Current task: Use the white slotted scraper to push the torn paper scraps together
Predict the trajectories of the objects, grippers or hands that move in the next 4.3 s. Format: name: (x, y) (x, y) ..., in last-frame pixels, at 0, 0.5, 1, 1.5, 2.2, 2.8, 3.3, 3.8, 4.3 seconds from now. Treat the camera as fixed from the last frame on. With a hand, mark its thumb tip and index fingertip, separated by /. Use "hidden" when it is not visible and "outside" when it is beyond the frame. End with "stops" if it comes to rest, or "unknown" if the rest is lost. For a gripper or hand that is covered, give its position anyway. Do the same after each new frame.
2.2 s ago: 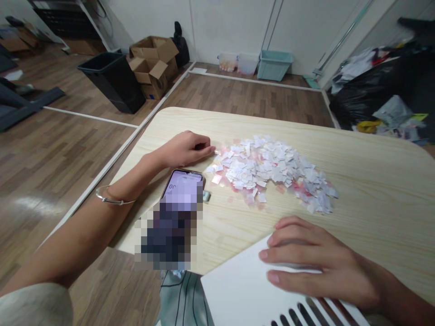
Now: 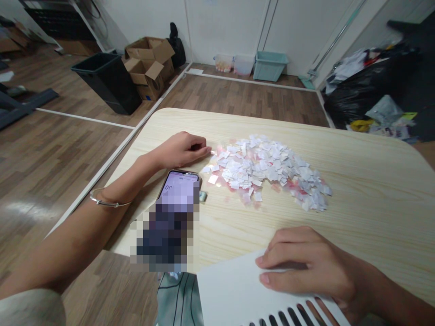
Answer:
white slotted plastic scraper: (265, 301) (264, 303) (278, 286) (295, 225) (303, 196) (304, 189) (319, 185) (319, 187) (299, 196)
pile of torn paper scraps: (266, 168) (266, 168) (266, 168) (266, 168) (263, 158) (258, 155) (255, 158) (257, 159) (259, 154)
right hand: (293, 316)/(261, 284) outside/(261, 286) (296, 301)/(261, 271) (298, 229)/(286, 234) (304, 197)/(290, 193) (303, 197)/(300, 210) (327, 193)/(327, 183) (327, 193)/(322, 184) (308, 206)/(293, 199)

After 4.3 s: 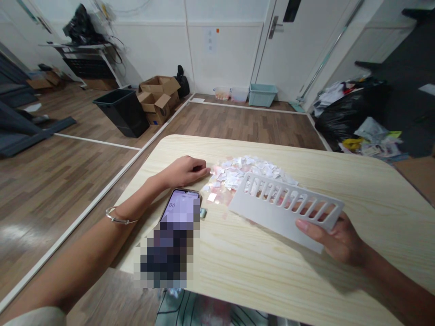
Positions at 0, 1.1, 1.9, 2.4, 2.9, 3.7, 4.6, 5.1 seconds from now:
white slotted plastic scraper: (284, 210) (276, 225) (271, 228) (268, 227) (265, 228) (266, 228) (267, 224) (258, 237)
pile of torn paper scraps: (251, 174) (257, 181) (258, 181) (257, 182) (257, 182) (256, 182) (258, 180) (229, 181)
right hand: (291, 219)/(280, 214) (288, 232)/(285, 232) (288, 234)/(280, 232) (281, 235)/(268, 239) (278, 243)/(256, 232) (277, 245)/(258, 238) (271, 244)/(256, 226) (276, 250)/(257, 239)

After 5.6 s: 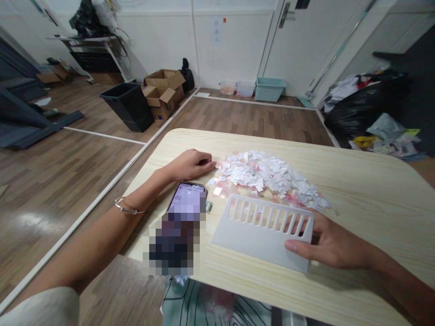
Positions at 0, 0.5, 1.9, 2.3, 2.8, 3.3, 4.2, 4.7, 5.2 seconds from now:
white slotted plastic scraper: (264, 230) (291, 198) (287, 180) (296, 176) (298, 179) (302, 185) (276, 198) (282, 208) (270, 225)
right hand: (282, 243)/(267, 236) (306, 213)/(300, 208) (291, 207)/(285, 220) (296, 203)/(293, 207) (289, 210)/(292, 216) (286, 216)/(289, 224) (287, 228)/(288, 236) (303, 213)/(297, 222) (287, 231)/(291, 245)

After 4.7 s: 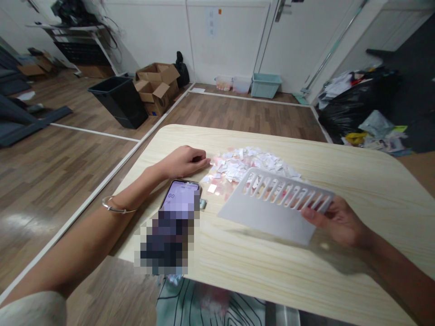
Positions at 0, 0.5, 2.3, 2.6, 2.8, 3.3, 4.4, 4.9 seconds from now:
white slotted plastic scraper: (277, 205) (264, 222) (267, 228) (264, 226) (265, 227) (264, 229) (264, 230) (274, 228)
right hand: (297, 209)/(291, 218) (281, 228)/(285, 241) (284, 241)/(294, 238) (280, 235)/(285, 230) (280, 237)/(273, 220) (279, 242)/(282, 236) (279, 234)/(284, 237) (285, 222)/(294, 232)

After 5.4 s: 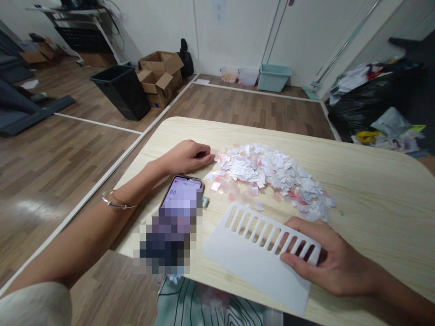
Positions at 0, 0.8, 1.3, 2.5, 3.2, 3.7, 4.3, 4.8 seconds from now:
white slotted plastic scraper: (263, 254) (264, 255) (258, 270) (308, 221) (314, 219) (313, 207) (300, 220) (297, 222)
pile of torn paper scraps: (269, 173) (269, 173) (269, 173) (269, 173) (267, 169) (260, 166) (266, 169) (266, 172)
right hand: (279, 248)/(286, 251) (284, 245)/(291, 251) (276, 260)/(286, 262) (323, 208)/(314, 206) (330, 205)/(321, 203) (329, 192)/(323, 197) (316, 205)/(305, 204) (313, 206)/(307, 211)

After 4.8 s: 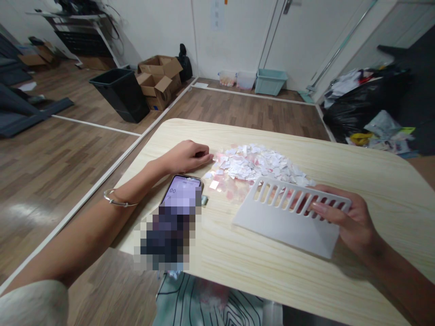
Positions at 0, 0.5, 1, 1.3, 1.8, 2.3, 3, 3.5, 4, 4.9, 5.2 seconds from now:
white slotted plastic scraper: (291, 216) (292, 214) (285, 222) (283, 224) (277, 226) (275, 225) (275, 221) (275, 224) (272, 221) (271, 224) (270, 225)
right hand: (305, 200)/(300, 205) (304, 206)/(298, 197) (299, 214)/(291, 206) (299, 212)/(290, 214) (293, 217)/(290, 227) (297, 216)/(291, 230) (292, 217)/(293, 231) (294, 215)/(292, 229) (291, 213)/(289, 227) (293, 215)/(288, 230) (293, 217)/(286, 233)

